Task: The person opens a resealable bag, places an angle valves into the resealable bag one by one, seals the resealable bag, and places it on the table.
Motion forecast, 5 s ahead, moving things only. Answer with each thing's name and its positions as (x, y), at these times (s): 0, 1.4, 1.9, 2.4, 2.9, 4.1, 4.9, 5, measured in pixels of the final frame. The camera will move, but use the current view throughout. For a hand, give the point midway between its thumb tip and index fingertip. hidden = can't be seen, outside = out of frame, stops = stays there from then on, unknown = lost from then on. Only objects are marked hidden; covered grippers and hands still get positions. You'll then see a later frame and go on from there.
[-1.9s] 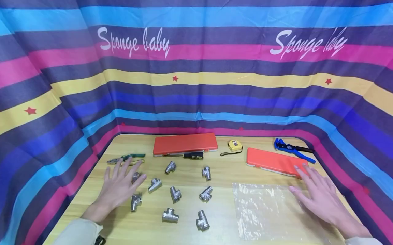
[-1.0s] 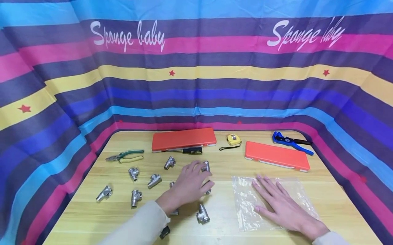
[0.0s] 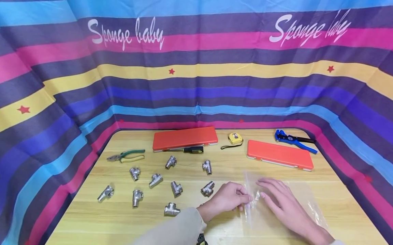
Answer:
clear resealable plastic bag: (284, 206) (286, 205) (286, 206) (286, 206) (284, 205) (282, 206) (276, 194) (273, 193)
right hand: (259, 191) (253, 198) (251, 200) (250, 203) (256, 203) (256, 187) (261, 205) (264, 203)

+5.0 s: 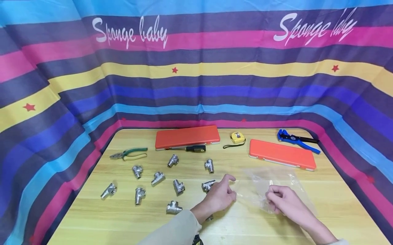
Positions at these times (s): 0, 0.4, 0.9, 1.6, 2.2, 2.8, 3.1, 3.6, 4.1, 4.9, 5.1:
clear resealable plastic bag: (275, 193) (282, 196) (264, 198) (264, 195) (270, 200) (263, 201) (261, 201) (262, 197) (261, 197) (257, 196) (258, 196)
silver angle valve: (208, 186) (208, 186) (208, 186) (208, 186) (208, 186) (208, 186) (210, 186) (218, 183) (244, 195) (261, 196) (261, 196)
left hand: (237, 190) (248, 191) (246, 201) (247, 183) (252, 185) (218, 183) (204, 189) (214, 189) (238, 201) (208, 166) (206, 168)
right hand: (267, 202) (253, 204) (270, 199) (282, 205) (267, 192) (267, 192) (264, 188) (263, 184) (256, 184) (258, 182) (259, 182)

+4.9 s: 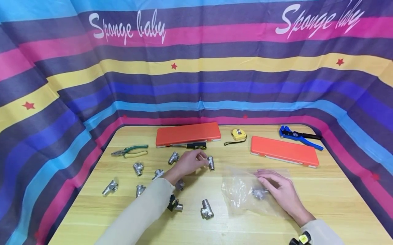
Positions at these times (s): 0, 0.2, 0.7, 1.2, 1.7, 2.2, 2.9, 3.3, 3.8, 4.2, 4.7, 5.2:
silver angle valve: (210, 163) (210, 163) (215, 172) (235, 189) (249, 188) (250, 190) (250, 190) (250, 190) hidden hidden hidden hidden
silver angle valve: (180, 185) (180, 185) (180, 185) (180, 185) (180, 185) (180, 185) (185, 184) (227, 186) (250, 179) stops
left hand: (209, 164) (207, 165) (212, 175) (231, 191) (244, 190) (190, 175) (182, 187) (222, 192) (242, 188) (206, 188) (173, 200) (170, 206)

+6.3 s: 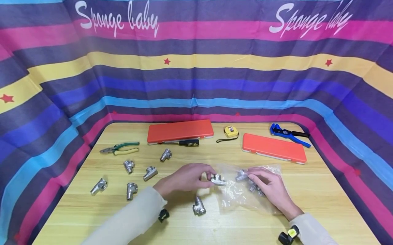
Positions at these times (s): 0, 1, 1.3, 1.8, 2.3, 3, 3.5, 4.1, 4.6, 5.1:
silver angle valve: (218, 180) (244, 183) (244, 183) (244, 183) (244, 183) hidden hidden hidden hidden hidden
silver angle valve: (198, 206) (198, 206) (198, 206) (202, 200) (229, 185) (254, 197) (254, 197) (254, 197) (254, 197) hidden
silver angle valve: (166, 155) (166, 155) (166, 155) (166, 155) (166, 155) (166, 155) (166, 154) (188, 167) (229, 185) (245, 184)
left hand: (214, 184) (207, 186) (195, 197) (196, 198) (221, 187) (211, 179) (162, 157) (183, 170) (224, 188) (232, 188)

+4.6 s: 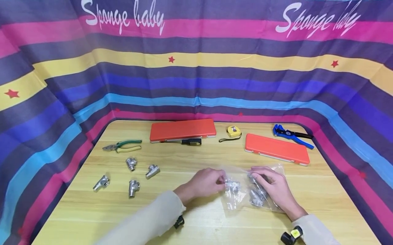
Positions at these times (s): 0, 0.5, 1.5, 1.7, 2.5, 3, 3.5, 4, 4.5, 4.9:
silver angle valve: (232, 185) (248, 185) (248, 185) (248, 185) hidden hidden hidden hidden hidden hidden
silver angle valve: (153, 171) (153, 171) (153, 171) (159, 168) (240, 186) (249, 190) stops
silver angle valve: (133, 188) (133, 188) (133, 188) (133, 188) (133, 188) (133, 188) (133, 188) (132, 190) (158, 179) (212, 188)
left hand: (226, 188) (235, 188) (148, 177) (154, 173) (233, 189) (205, 186) (141, 180) (129, 193) (153, 184) (206, 192)

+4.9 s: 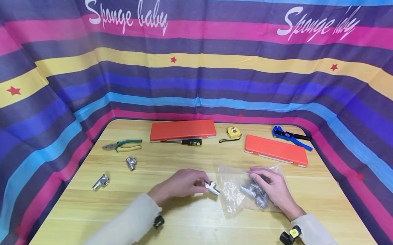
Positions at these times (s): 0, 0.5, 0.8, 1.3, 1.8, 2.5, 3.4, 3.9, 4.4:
silver angle valve: (212, 188) (240, 186) (241, 186) (241, 186) (241, 186) (241, 186) hidden hidden hidden
silver angle valve: (131, 163) (131, 163) (131, 163) (132, 164) (132, 164) (195, 181) (245, 182) stops
left hand: (207, 192) (233, 187) (216, 184) (147, 158) (128, 166) (189, 185) (235, 185) (185, 177) (112, 172)

